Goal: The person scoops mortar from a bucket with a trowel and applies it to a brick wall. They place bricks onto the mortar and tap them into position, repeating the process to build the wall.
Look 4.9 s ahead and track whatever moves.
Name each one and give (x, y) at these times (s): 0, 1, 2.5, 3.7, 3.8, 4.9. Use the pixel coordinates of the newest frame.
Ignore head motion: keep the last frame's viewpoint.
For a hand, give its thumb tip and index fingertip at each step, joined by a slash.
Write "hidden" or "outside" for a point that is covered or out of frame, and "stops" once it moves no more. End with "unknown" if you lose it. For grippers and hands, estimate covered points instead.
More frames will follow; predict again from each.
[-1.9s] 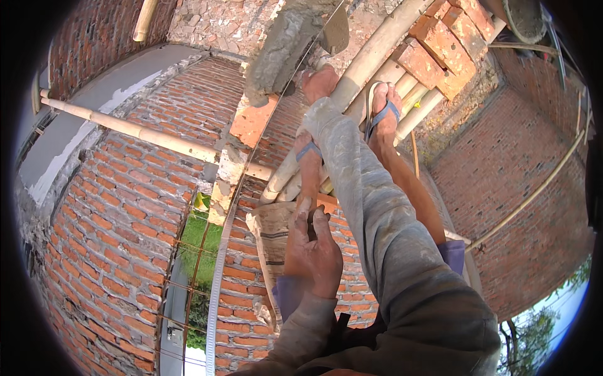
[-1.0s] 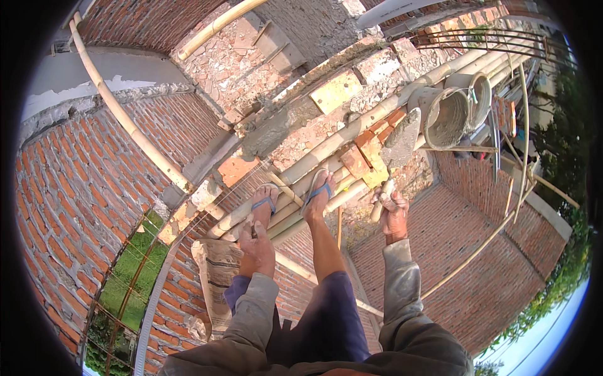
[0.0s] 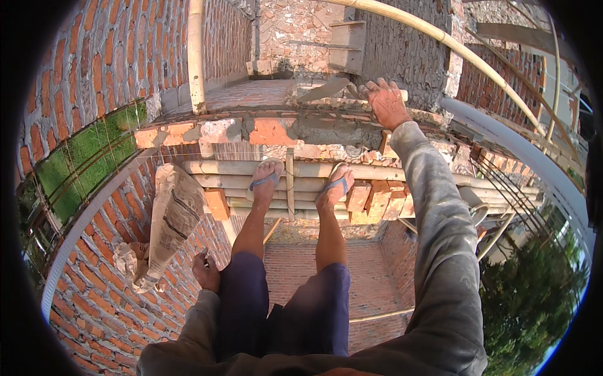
steel trowel with wooden handle: (337, 88) (391, 96) (395, 106) (455, 246) (463, 248) (462, 123)
left hand: (208, 260)/(206, 252) (275, 164)/(276, 170) (275, 165)/(275, 168) (164, 262)/(159, 255) (165, 271)/(162, 264) (278, 168)/(272, 166)
right hand: (374, 101)/(364, 89) (413, 96)/(407, 91) (418, 116)/(417, 107) (440, 267)/(445, 266) (438, 255)/(439, 257) (470, 135)/(469, 133)

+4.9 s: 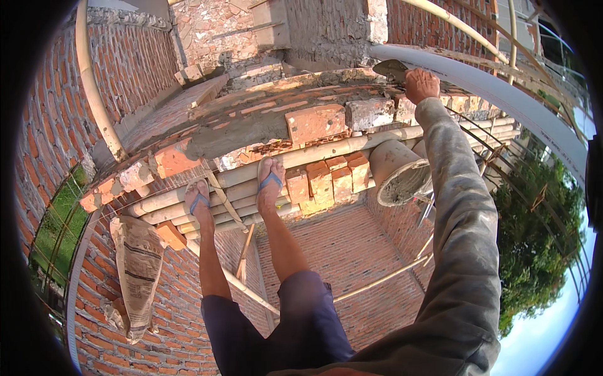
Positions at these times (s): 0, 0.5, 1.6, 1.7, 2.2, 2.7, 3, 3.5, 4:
steel trowel with wooden handle: (396, 70) (361, 74) (346, 66) (374, 62) (343, 57) (343, 50) (345, 65) (329, 73) (349, 104)
left hand: (203, 188)/(199, 186) (202, 187)/(198, 184) (199, 191)/(195, 190) (204, 192)/(199, 189) (211, 190)/(201, 187) (210, 197)/(199, 192) (211, 198)/(199, 193) (214, 198)/(201, 192) (191, 309)/(190, 307)
right hand: (411, 81)/(409, 79) (379, 78)/(378, 76) (361, 60)/(360, 57) (398, 56)/(393, 53) (380, 60)/(373, 56) (382, 63)/(377, 57) (380, 73)/(376, 67) (364, 68)/(360, 66) (391, 141)/(393, 131)

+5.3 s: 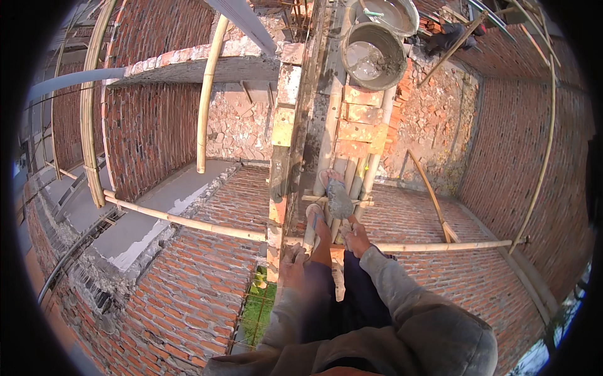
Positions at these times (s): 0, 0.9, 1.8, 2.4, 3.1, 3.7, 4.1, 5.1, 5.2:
steel trowel with wooden handle: (340, 204) (390, 249) (403, 272) (395, 268) (399, 234) (413, 265) (412, 295) (385, 297) (387, 292)
left hand: (302, 252)/(300, 245) (268, 303)/(264, 296) (258, 287)/(255, 277) (265, 299)/(259, 293) (274, 275)/(271, 270) (285, 297)/(279, 293) (276, 270)/(270, 262) (253, 277)/(250, 268) (258, 276)/(254, 265)
right hand: (341, 228)/(343, 229) (380, 274)/(384, 272) (391, 288)/(391, 291) (389, 287)/(386, 290) (404, 263)/(398, 267) (410, 285)/(410, 289) (407, 303)/(407, 305) (378, 307)/(378, 311) (380, 306)/(377, 310)

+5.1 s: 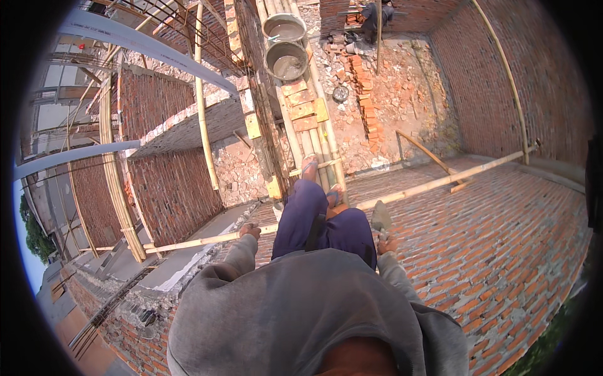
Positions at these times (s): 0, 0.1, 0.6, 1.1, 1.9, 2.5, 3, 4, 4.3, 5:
steel trowel with wooden handle: (382, 220) (380, 215) (356, 177) (370, 209) (368, 252) (367, 244) (349, 187) (276, 156) (260, 187) (258, 219)
left hand: (258, 228)/(256, 225) (261, 225)/(258, 220) (251, 211)/(250, 208) (276, 170)/(274, 172) (356, 175)/(361, 184) (288, 170)/(287, 168) (343, 200)/(343, 203) (264, 183)/(263, 181) (261, 214)/(259, 212) (267, 241)/(266, 243)
right hand: (380, 232)/(383, 238) (380, 230)/(381, 236) (357, 197)/(358, 205) (370, 221)/(368, 228) (368, 260)/(359, 269) (362, 255)/(360, 262) (340, 210)/(338, 216) (337, 268)/(337, 267) (375, 251)/(373, 253) (379, 240)/(376, 236)

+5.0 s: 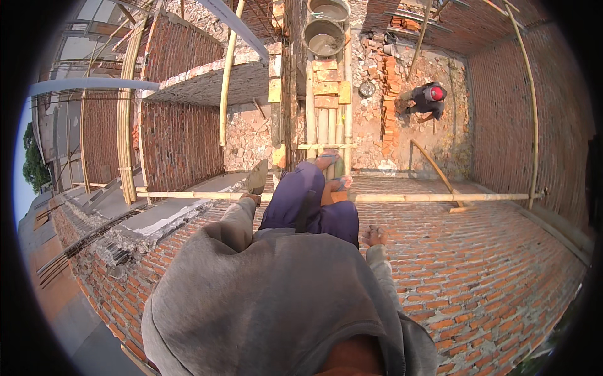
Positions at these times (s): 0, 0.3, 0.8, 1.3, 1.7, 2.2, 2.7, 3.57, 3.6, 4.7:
steel trowel with wooden handle: (256, 180) (261, 193) (253, 165) (299, 140) (343, 149) (316, 126) (320, 88) (312, 78) (311, 76) (314, 111)
dark gray mortar bucket: (367, 89) (367, 89) (367, 89) (367, 89) (367, 89) (367, 89) (367, 89) (357, 138) (357, 137) (382, 142)
left hand: (259, 204)/(257, 207) (259, 217)/(260, 215) (261, 180)/(261, 180) (312, 153)/(313, 157) (349, 163)/(346, 164) (327, 138)/(329, 141) (319, 92)/(321, 96) (308, 82)/(312, 90) (306, 83)/(311, 91) (327, 130)/(326, 128)
right hand: (371, 231)/(369, 226) (375, 237)/(373, 235) (373, 234)/(372, 233) (377, 227)/(375, 225) (367, 181)/(358, 184) (359, 147)/(359, 148) (368, 136)/(371, 136) (359, 134)/(361, 132) (359, 133)/(362, 131) (383, 132)/(384, 137)

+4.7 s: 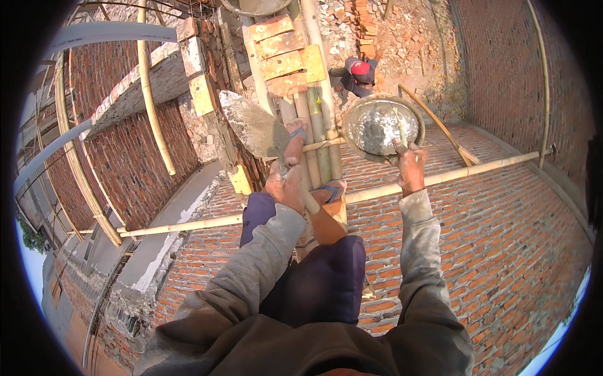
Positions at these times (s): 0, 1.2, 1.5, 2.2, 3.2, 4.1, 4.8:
steel trowel with wooden handle: (264, 136) (268, 123) (336, 105) (360, 181) (321, 118) (316, 131) (321, 178)
whitish bucket with teal handle grip: (256, 5) (256, 5) (256, 5) (229, 8) (293, 109) (281, 131) (285, 130)
dark gray mortar bucket: (383, 129) (303, 118) (307, 107) (343, 128) stops
left hand: (295, 169)/(294, 164) (298, 154)/(301, 147) (281, 86)/(285, 103) (214, 17)/(217, 9) (269, 143)/(259, 115) (282, 171)/(275, 165) (306, 183)/(302, 173)
right hand: (395, 143)/(395, 148) (310, 176)/(313, 173) (330, 171)/(327, 169) (344, 221)/(346, 224) (325, 143)/(324, 133) (344, 184)/(353, 174) (314, 199)/(324, 198)

